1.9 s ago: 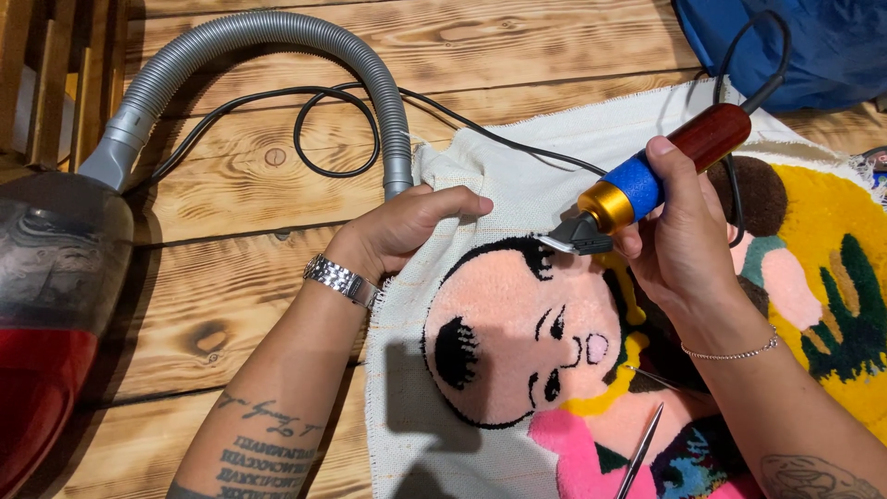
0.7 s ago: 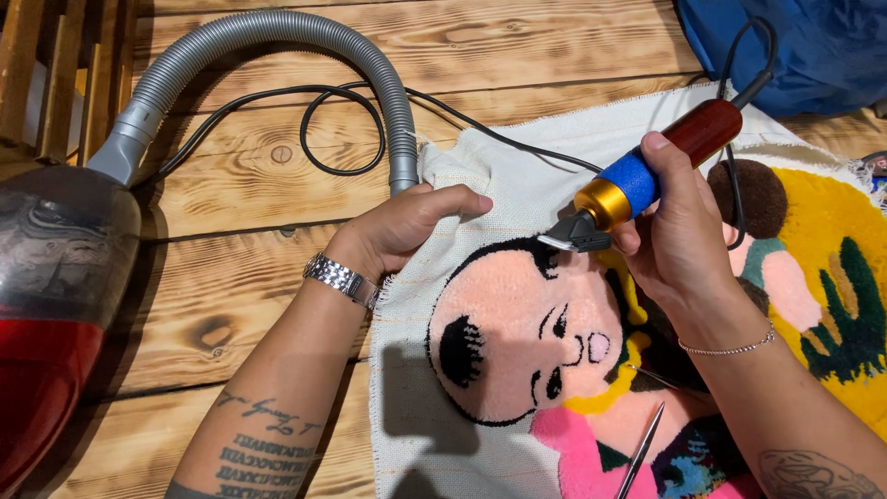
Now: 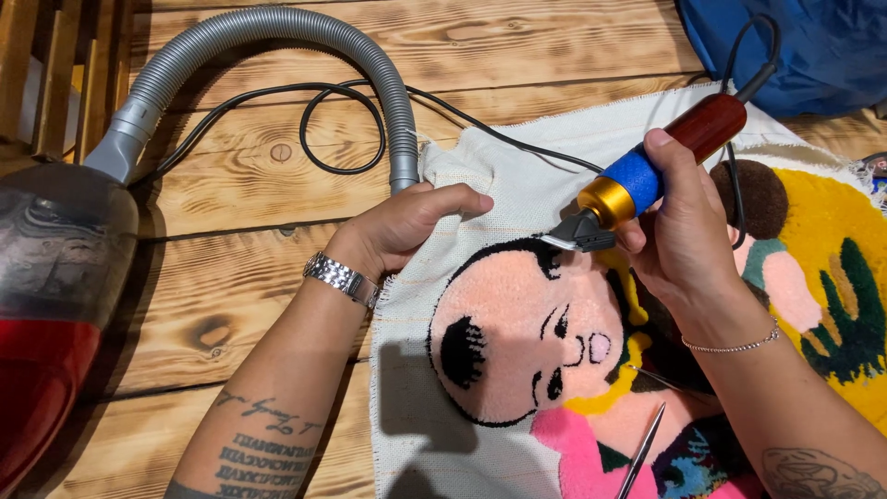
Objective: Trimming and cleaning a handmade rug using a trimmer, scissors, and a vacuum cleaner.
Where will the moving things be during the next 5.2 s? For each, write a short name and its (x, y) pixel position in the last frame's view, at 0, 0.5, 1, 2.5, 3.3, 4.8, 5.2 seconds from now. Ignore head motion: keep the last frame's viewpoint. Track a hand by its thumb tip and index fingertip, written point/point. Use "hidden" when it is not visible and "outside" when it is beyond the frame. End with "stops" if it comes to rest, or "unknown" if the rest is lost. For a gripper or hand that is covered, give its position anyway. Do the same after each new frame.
electric trimmer with red, blue and gold handle: (642, 175) (631, 172) (640, 170) (622, 162) (629, 157) (621, 150) (611, 151)
right hand: (655, 134)/(638, 159) (648, 129)/(624, 162) (655, 130)/(635, 161) (634, 119)/(627, 143) (640, 114)/(640, 133) (626, 109)/(632, 120) (616, 109)/(619, 121)

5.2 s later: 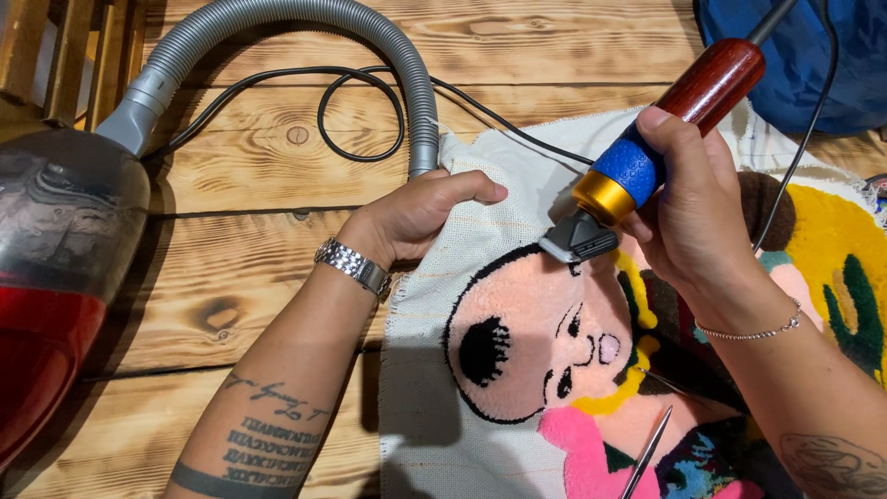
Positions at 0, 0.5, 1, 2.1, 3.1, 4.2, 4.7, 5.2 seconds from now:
electric trimmer with red, blue and gold handle: (640, 155) (652, 153) (639, 154) (634, 152) (631, 150) (621, 141) (600, 144) (616, 136)
left hand: (499, 188)/(505, 199) (498, 187)/(506, 197) (496, 185)/(504, 197) (496, 186)/(506, 196) (497, 186)/(508, 196) (489, 196)/(493, 204) (489, 191)/(492, 199) (486, 212)/(497, 211)
right hand: (652, 114)/(649, 126) (666, 112)/(667, 119) (650, 114)/(647, 127) (646, 112)/(643, 126) (643, 109)/(640, 122) (630, 97)/(621, 121) (603, 100)/(596, 120) (622, 94)/(617, 108)

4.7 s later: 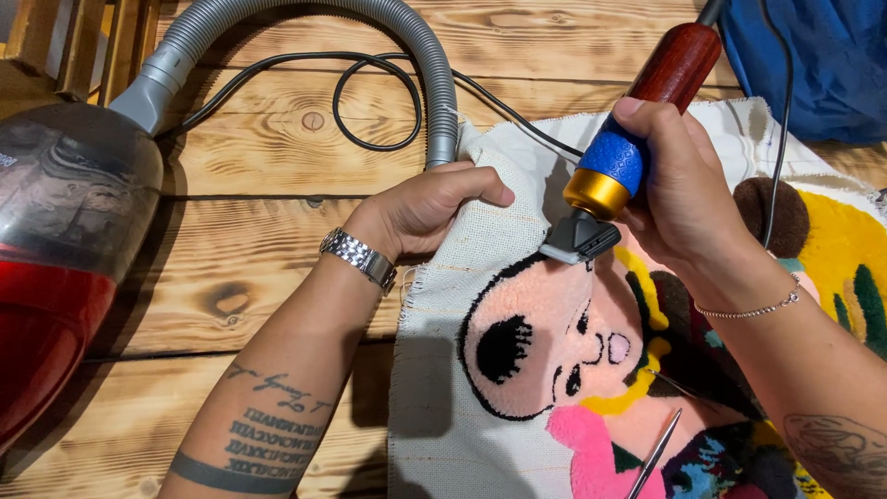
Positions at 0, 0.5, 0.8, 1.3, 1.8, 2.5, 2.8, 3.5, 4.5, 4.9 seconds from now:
electric trimmer with red, blue and gold handle: (622, 147) (639, 140) (630, 142) (639, 132) (629, 140) (627, 138) (621, 140) (617, 143) (618, 139) (604, 142)
left hand: (506, 189)/(509, 198) (502, 211)/(513, 210) (500, 203)/(519, 198) stops
right hand: (629, 103)/(619, 122) (648, 97)/(640, 112) (640, 100)/(631, 116) (647, 92)/(641, 105) (638, 97)/(628, 113) (631, 95)/(625, 111) (625, 97)/(620, 116) (619, 98)/(615, 117) (617, 97)/(615, 110) (601, 100)/(603, 110)

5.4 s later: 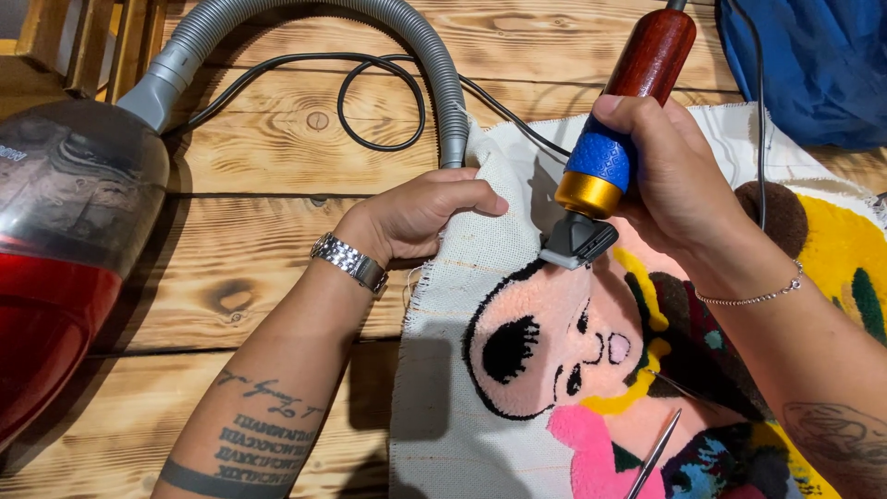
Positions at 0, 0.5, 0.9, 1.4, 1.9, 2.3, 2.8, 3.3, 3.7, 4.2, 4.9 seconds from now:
electric trimmer with red, blue and gold handle: (608, 144) (613, 139) (599, 145) (602, 144) (603, 141) (602, 144) (603, 146) (607, 141) (595, 149) (603, 142) (585, 156)
right hand: (603, 104)/(605, 111) (609, 102)/(614, 101) (594, 107)/(602, 108) (593, 106)/(597, 109) (594, 104)/(600, 101) (596, 107)/(600, 100) (597, 112)/(599, 105) (610, 105)/(610, 99) (592, 117)/(594, 112) (607, 108)/(608, 94) (581, 125)/(588, 123)

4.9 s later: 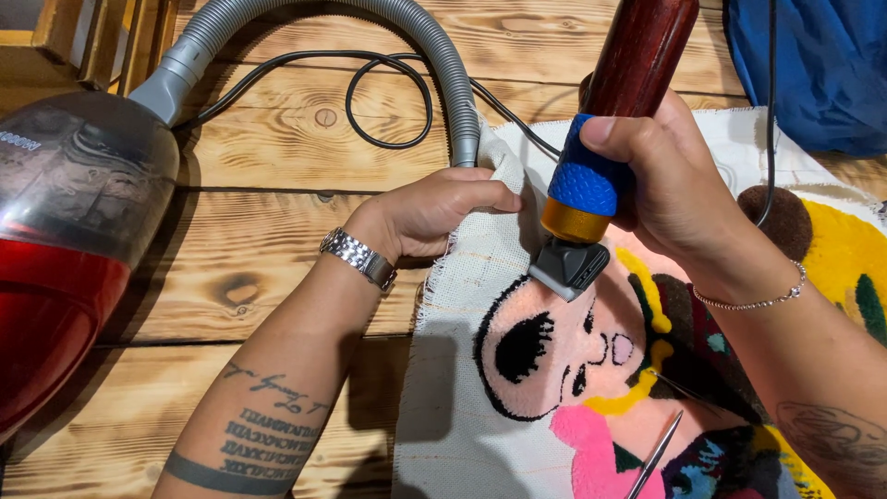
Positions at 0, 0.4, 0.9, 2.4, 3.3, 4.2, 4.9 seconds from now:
electric trimmer with red, blue and gold handle: (597, 158) (617, 147) (598, 159) (601, 157) (597, 159) (697, 114) (674, 191)
gray ribbed vacuum hose with nozzle: (342, 1) (342, 1) (342, 1) (342, 1) (342, 1) (342, 1) outside
left hand: (515, 197)/(517, 205) (517, 199)/(513, 207) (514, 194)/(518, 204) (510, 194)/(514, 205) (506, 193)/(506, 202) (482, 180)/(487, 188) (349, 155)/(311, 122)
right hand: (594, 127)/(601, 125) (618, 113)/(615, 88) (598, 131)/(589, 110) (603, 136)/(601, 104) (601, 137)/(598, 109) (733, 71)/(700, 69) (692, 135)/(671, 153)

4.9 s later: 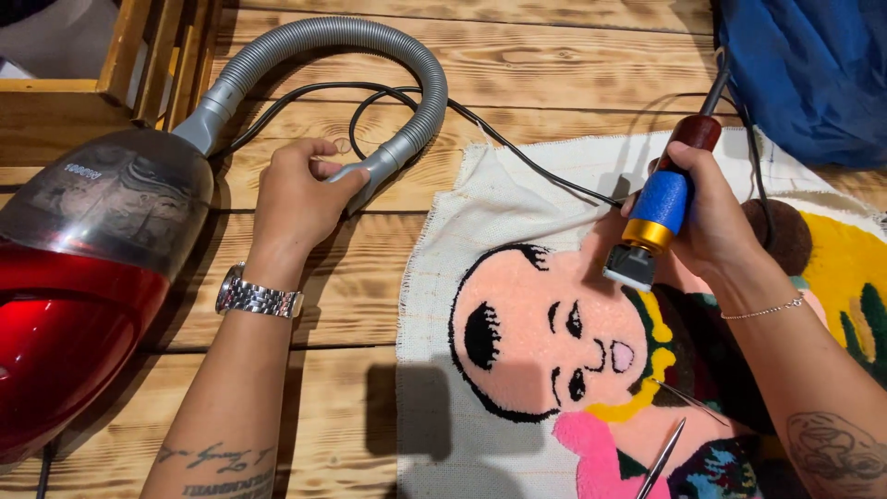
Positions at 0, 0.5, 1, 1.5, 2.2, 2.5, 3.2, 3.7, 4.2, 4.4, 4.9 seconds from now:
electric trimmer with red, blue and gold handle: (664, 200) (641, 205) (638, 182) (681, 200) (693, 203) (732, 295) hidden hidden hidden hidden (755, 338)
gray ribbed vacuum hose with nozzle: (352, 32) (352, 15) outside outside outside outside outside outside outside outside (472, 9)
left hand: (364, 177)/(331, 151) (391, 186)/(369, 186) (480, 154)/(485, 139) (496, 144)/(497, 119) (534, 182)/(520, 153) (505, 187)/(488, 150) (482, 196)/(468, 157) (470, 196)/(457, 160) (515, 191)/(503, 151) (530, 208)/(528, 173) (553, 215)/(558, 195)
right hand: (675, 147)/(660, 165) (643, 157)/(621, 178) (665, 155)/(617, 152) (688, 190)/(660, 159) (718, 184)/(661, 172) (708, 237)/(691, 247) (529, 164)/(534, 156) (511, 176)/(500, 166) (519, 219)/(499, 205) (526, 218)/(499, 199) (523, 229)/(499, 198)

